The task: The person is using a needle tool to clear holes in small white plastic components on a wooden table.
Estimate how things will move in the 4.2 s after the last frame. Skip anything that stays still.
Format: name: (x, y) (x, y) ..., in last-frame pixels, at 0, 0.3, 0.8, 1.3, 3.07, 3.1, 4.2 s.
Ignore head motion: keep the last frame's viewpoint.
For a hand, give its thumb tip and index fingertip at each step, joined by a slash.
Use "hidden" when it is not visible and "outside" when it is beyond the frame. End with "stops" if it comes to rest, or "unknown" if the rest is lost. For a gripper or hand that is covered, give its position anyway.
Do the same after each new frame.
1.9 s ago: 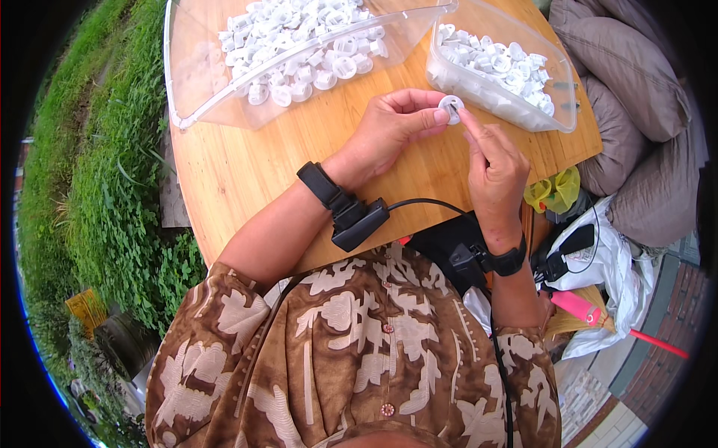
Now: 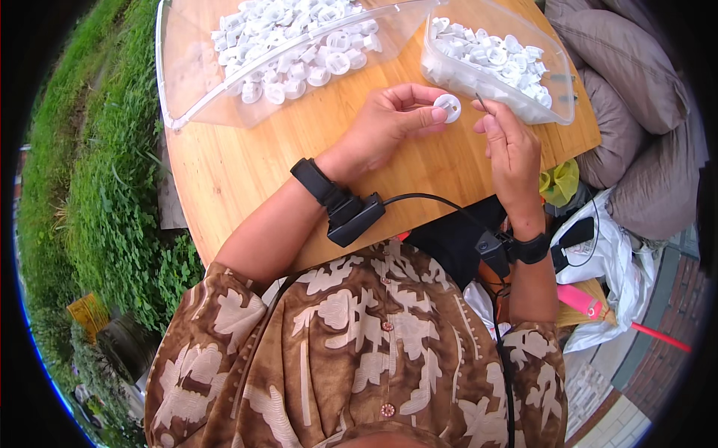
thin metal needle tool: (482, 103) (463, 111) (458, 120) (463, 116) (461, 128) (467, 127) hidden
small white plastic component: (447, 108) (448, 111) (448, 112) hidden (450, 118) stops
right hand: (489, 118)/(481, 100) (484, 132)/(472, 108) (482, 139)/(468, 122) (484, 134)/(476, 119) (484, 144)/(473, 128) (489, 142)/(477, 125) (479, 147)/(475, 137)

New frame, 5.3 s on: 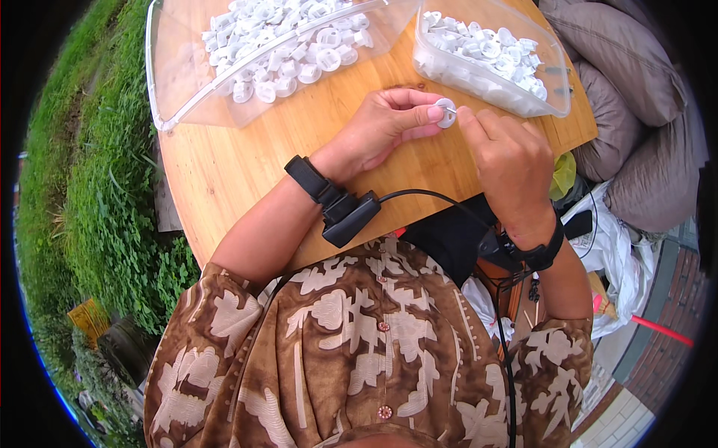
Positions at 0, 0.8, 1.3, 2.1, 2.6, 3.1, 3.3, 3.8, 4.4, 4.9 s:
thin metal needle tool: (453, 111) (465, 119) (463, 117) (454, 123) (466, 114) (457, 117) (459, 123) (473, 114) (455, 113) (459, 115)
left hand: (435, 109)/(443, 103) (436, 112)/(445, 103) (438, 115)/(446, 104) (443, 130)/(445, 114) (437, 115)/(446, 99) (438, 125)/(443, 107) (441, 128)/(444, 113) (436, 109)/(442, 93) (442, 120)/(444, 98) (443, 124)/(442, 101)
right hand: (478, 134)/(474, 121) (483, 126)/(480, 121) (481, 124)/(477, 121) (485, 132)/(474, 124) (490, 126)/(477, 114) (484, 129)/(480, 131) (486, 135)/(482, 137) (500, 137)/(486, 117) (484, 136)/(476, 121) (486, 136)/(485, 129)

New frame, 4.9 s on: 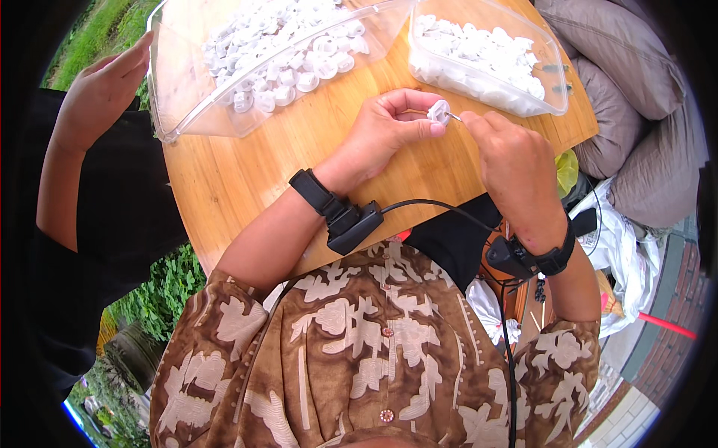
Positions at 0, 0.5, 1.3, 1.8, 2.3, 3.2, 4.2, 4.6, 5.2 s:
thin metal needle tool: (455, 118) (452, 122) (462, 120) (457, 117) (457, 119) (454, 128) (455, 121) (468, 116) (490, 109)
small white plastic component: (439, 112) (441, 114) (444, 115) (447, 118) (446, 121) (446, 127) (447, 120) (448, 118) (457, 119)
left hand: (440, 127)/(439, 105) (443, 131)/(442, 110) (442, 127)/(444, 106) (440, 123)/(449, 110) (439, 129)/(447, 113) (444, 133)/(446, 118) (442, 131)/(445, 111) (440, 128)/(445, 109) (452, 134)/(455, 103)
right hand: (483, 138)/(481, 131) (478, 139)/(476, 136) (490, 136)/(478, 122) (487, 132)/(483, 125) (488, 136)/(485, 130) (480, 144)/(479, 138) (484, 136)/(475, 122) (494, 134)/(490, 119) (466, 122)/(460, 106)

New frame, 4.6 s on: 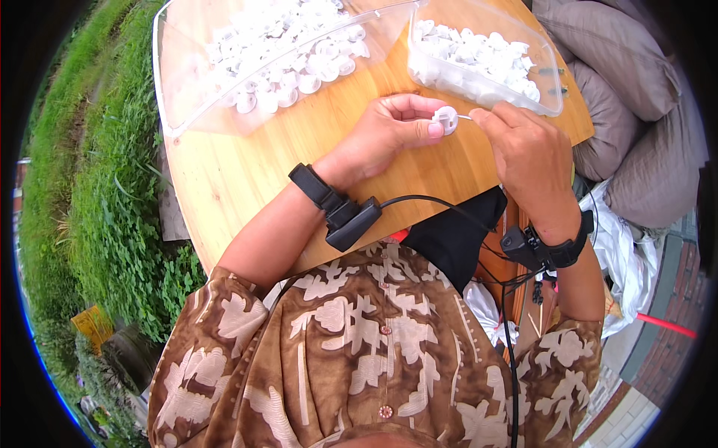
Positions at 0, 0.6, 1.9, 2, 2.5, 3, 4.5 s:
thin metal needle tool: (466, 118) (486, 111) (497, 46) (491, 49) (514, 40) (470, 102) (495, 101)
left hand: (438, 129)/(443, 111) (449, 134)/(453, 105) (440, 127)/(447, 116) (439, 125)/(447, 116) (434, 107)/(433, 77) (449, 128)/(452, 112) (443, 123)/(442, 107)
right hand: (490, 134)/(486, 120) (463, 123)/(458, 108) (496, 55)/(495, 45) (494, 59)/(493, 47) (508, 62)/(506, 55) (462, 122)/(459, 115) (464, 115)/(460, 107)

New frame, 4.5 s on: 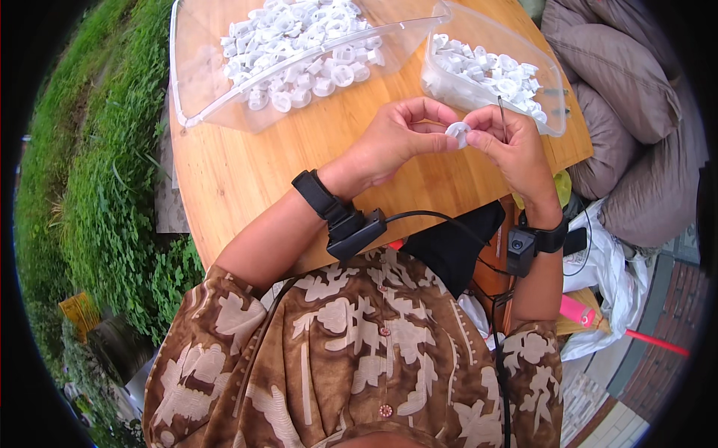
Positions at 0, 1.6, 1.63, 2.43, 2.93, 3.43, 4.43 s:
thin metal needle tool: (503, 119) (482, 157) (482, 157) (490, 149) (501, 133) (486, 151) (496, 161)
small white plastic component: (458, 134) (451, 113) (452, 113) (454, 114) (457, 125) (452, 119) (456, 126)
left hand: (452, 136)/(452, 120) (442, 125)/(440, 106) (443, 125)/(441, 106) (444, 125)/(444, 106) (450, 126)/(453, 115) (446, 125)/(450, 109) (446, 126)/(455, 117)
right hand: (472, 129)/(468, 121) (456, 132)/(453, 115) (456, 133)/(454, 115) (459, 133)/(454, 121) (462, 130)/(464, 115) (468, 131)/(469, 112) (468, 143)/(468, 124)

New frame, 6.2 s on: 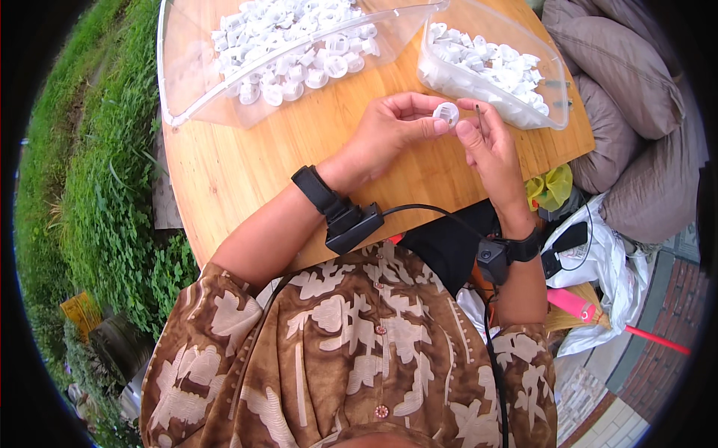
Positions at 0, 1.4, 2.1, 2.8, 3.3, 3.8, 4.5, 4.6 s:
thin metal needle tool: (480, 120) (450, 119) (451, 120) (451, 123) (462, 121) (450, 122) stops
right hand: (465, 123)/(459, 115) (481, 143)/(459, 121) (485, 140)/(465, 123) (484, 142)/(463, 126) (490, 144)/(471, 125) (479, 141)/(460, 123) stops

